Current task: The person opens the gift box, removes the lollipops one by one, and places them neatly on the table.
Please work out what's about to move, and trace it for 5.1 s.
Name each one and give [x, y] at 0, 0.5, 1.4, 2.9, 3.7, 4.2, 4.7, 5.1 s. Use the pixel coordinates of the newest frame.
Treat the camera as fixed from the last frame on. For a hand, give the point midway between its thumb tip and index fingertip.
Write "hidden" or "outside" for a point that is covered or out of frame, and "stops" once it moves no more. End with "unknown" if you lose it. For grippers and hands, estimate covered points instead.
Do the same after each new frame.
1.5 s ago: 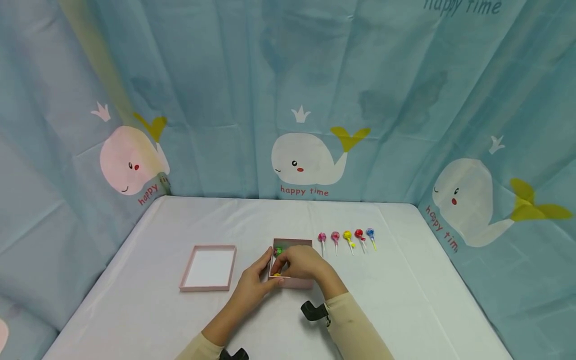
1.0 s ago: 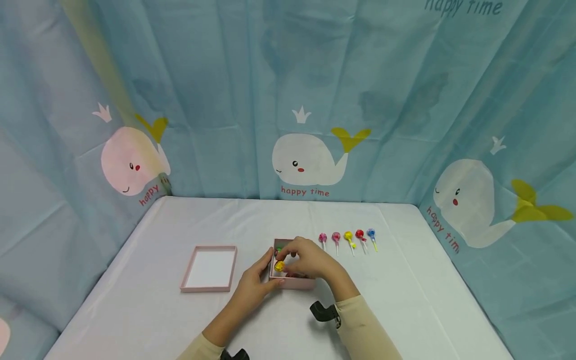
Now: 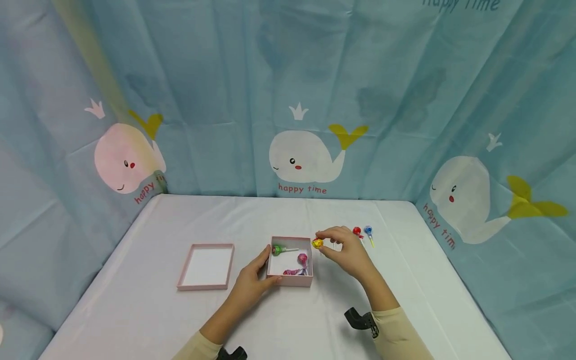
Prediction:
orange-yellow lollipop: [318, 243] [329, 246] [325, 260] stops
right hand: [312, 243] [322, 247] [318, 261] [320, 259] [318, 248] [296, 247] [285, 254] [281, 264]

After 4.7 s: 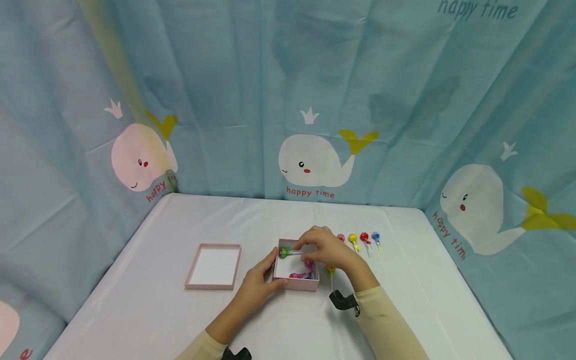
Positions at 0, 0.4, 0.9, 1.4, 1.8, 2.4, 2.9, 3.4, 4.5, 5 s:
pink lollipop: [294, 275] [294, 275] [294, 275] [293, 274] [293, 274] [289, 255] [306, 244] [336, 250] [343, 263] [344, 265]
right hand: [292, 256] [288, 267] [286, 277] [286, 279] [285, 277] [280, 258] [298, 248] [329, 250] [338, 264] [338, 266]

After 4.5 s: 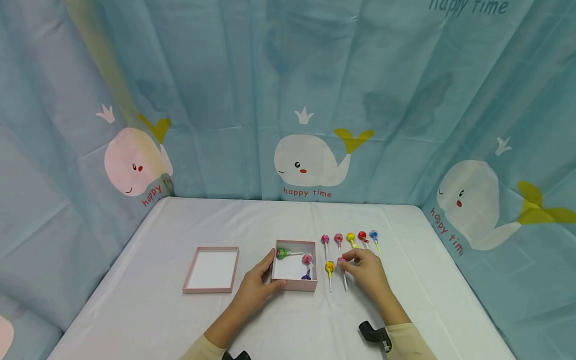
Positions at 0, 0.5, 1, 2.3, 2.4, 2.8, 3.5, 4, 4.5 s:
right hand: [336, 263] [337, 266] [338, 268] [336, 256] [334, 253] [318, 245] [301, 252] [297, 255] [294, 258]

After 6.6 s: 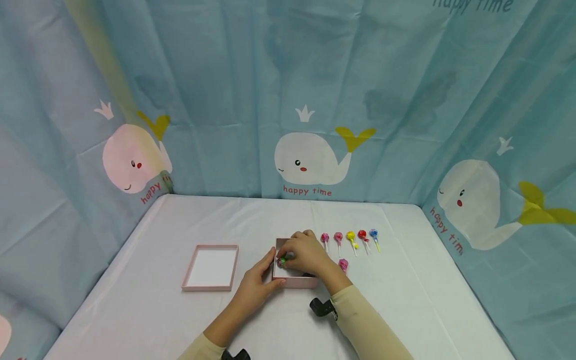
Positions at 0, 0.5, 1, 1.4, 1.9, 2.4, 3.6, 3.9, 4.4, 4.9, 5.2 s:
green lollipop: [283, 261] [282, 256] [284, 247] [295, 242] [323, 241] [353, 245] [358, 258] stops
right hand: [274, 264] [273, 259] [274, 249] [285, 245] [316, 244] [347, 247] [353, 258] stops

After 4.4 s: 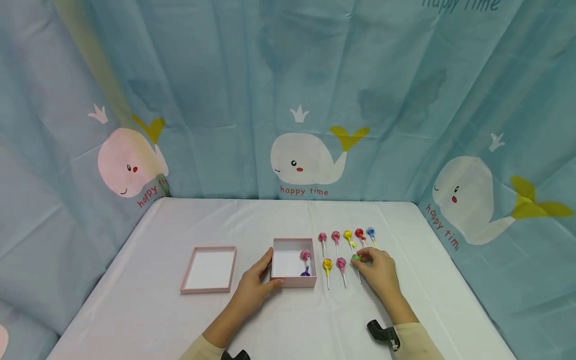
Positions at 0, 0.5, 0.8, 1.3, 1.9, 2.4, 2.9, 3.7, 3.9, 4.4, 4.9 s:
right hand: [350, 260] [350, 260] [351, 260] [354, 251] [333, 230] [303, 238] [297, 249] [293, 260] [294, 260] [288, 262] [288, 265]

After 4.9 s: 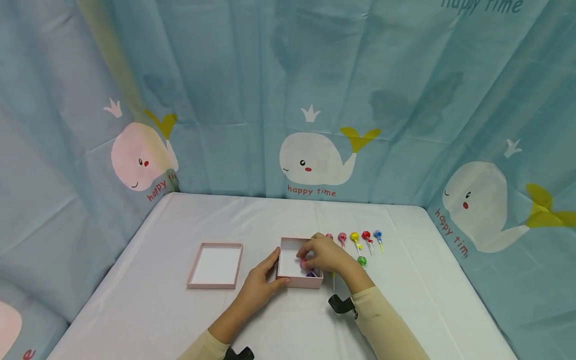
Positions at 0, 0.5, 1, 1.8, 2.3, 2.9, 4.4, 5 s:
pink lollipop: [304, 264] [304, 263] [301, 253] [325, 242] [346, 246] [368, 247] [373, 260] [374, 261]
right hand: [294, 265] [294, 266] [292, 254] [316, 243] [340, 246] [363, 247] [367, 259] [368, 261]

